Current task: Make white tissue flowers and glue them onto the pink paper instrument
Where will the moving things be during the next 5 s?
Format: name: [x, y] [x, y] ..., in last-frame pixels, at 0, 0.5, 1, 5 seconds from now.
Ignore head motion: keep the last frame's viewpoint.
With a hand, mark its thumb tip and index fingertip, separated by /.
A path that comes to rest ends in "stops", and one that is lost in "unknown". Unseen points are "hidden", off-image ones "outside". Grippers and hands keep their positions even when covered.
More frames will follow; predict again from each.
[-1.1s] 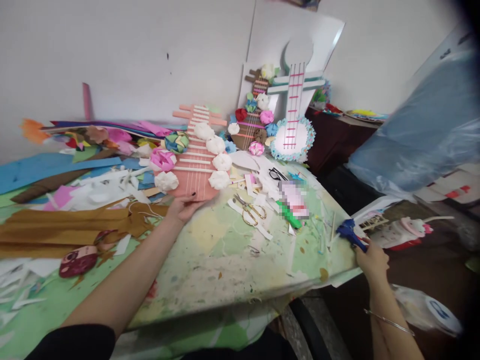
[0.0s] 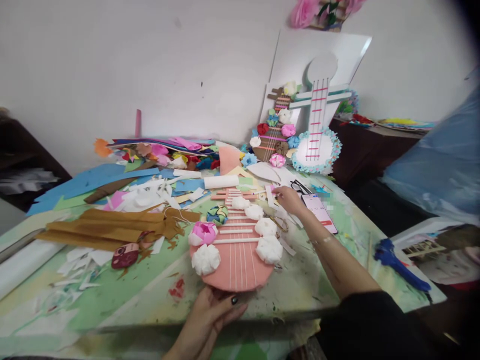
pink paper instrument with flowers: [237, 243] [233, 242] [235, 237] [230, 217]
left hand: [239, 296]/[228, 269] [202, 287]/[200, 263] [218, 272]/[212, 249] unknown
right hand: [271, 197]/[272, 193] [257, 192]/[258, 187] [275, 170]/[273, 165] [286, 199]/[287, 192]

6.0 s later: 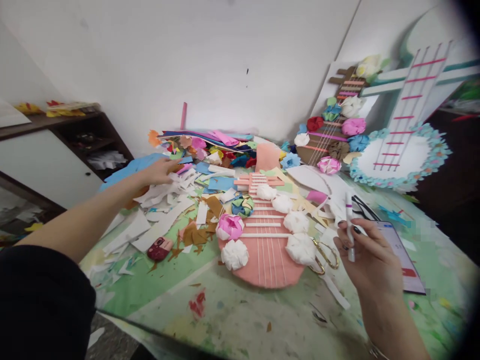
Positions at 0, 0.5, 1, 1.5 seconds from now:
white marker with purple band: [350, 226] [344, 228] [347, 227] [370, 226]
long brown paper sheet: [148, 187] [162, 184] stops
right hand: [353, 233]/[355, 223] [347, 230]/[347, 225] [350, 229]/[350, 223] [363, 229]/[367, 221]

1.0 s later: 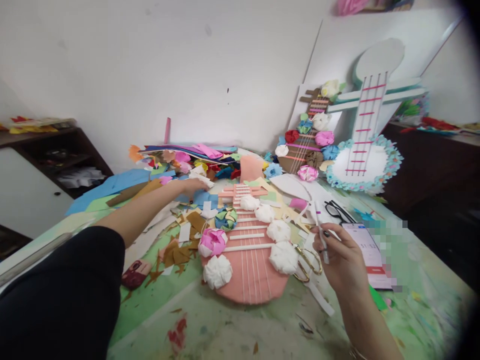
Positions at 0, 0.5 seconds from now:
white marker with purple band: [321, 233] [341, 230]
left hand: [203, 198]/[207, 192] [219, 205]/[219, 194]
right hand: [323, 234]/[324, 229] [335, 233]/[339, 225]

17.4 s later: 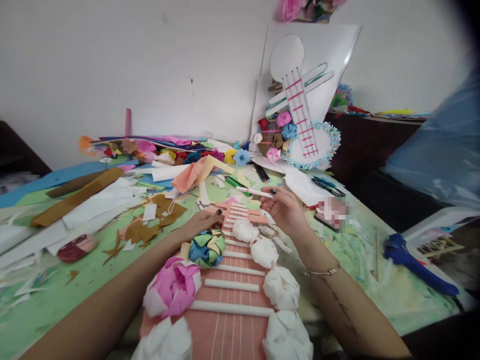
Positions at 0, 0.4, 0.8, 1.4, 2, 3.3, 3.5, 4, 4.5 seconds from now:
white marker with pink tip: [257, 193] [258, 205] [242, 213] [286, 177] [276, 190] [312, 222] [307, 227] [300, 225] [304, 224]
left hand: [223, 212]/[221, 229] [218, 204]/[221, 193] [220, 213]/[212, 225] [190, 189]/[183, 202] [201, 210]/[198, 218] [220, 235]/[229, 224] stops
right hand: [272, 193]/[266, 191] [255, 202]/[252, 201] [251, 206]/[243, 210] [296, 179]/[291, 179] [277, 188]/[276, 187] [264, 234]/[264, 237] [260, 236]/[258, 240] [259, 232]/[258, 237] [261, 232]/[259, 236]

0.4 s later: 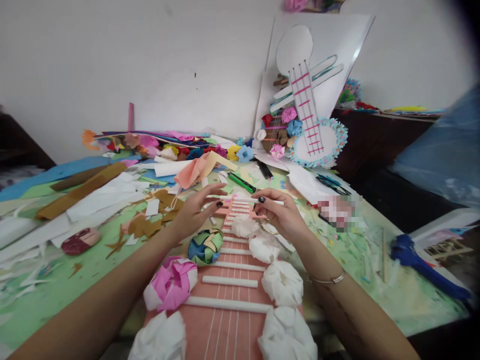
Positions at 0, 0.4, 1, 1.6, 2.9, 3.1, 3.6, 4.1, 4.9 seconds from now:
white marker with pink tip: [263, 201] [246, 210] [293, 173] [281, 187] [323, 220] [316, 224] [308, 222] [312, 222] [312, 222]
left hand: [221, 200]/[224, 189] [223, 209]/[215, 221] [193, 184]/[185, 197] [204, 206]/[200, 214] [224, 231]/[232, 220] [223, 231]/[232, 220] [222, 232]/[232, 221] [224, 229]/[233, 220] [222, 232]/[231, 221]
right hand: [260, 199]/[256, 197] [256, 202]/[247, 206] [303, 175]/[297, 175] [283, 184]/[281, 184] [270, 231]/[270, 234] [265, 233]/[264, 237] [265, 229]/[263, 233] stops

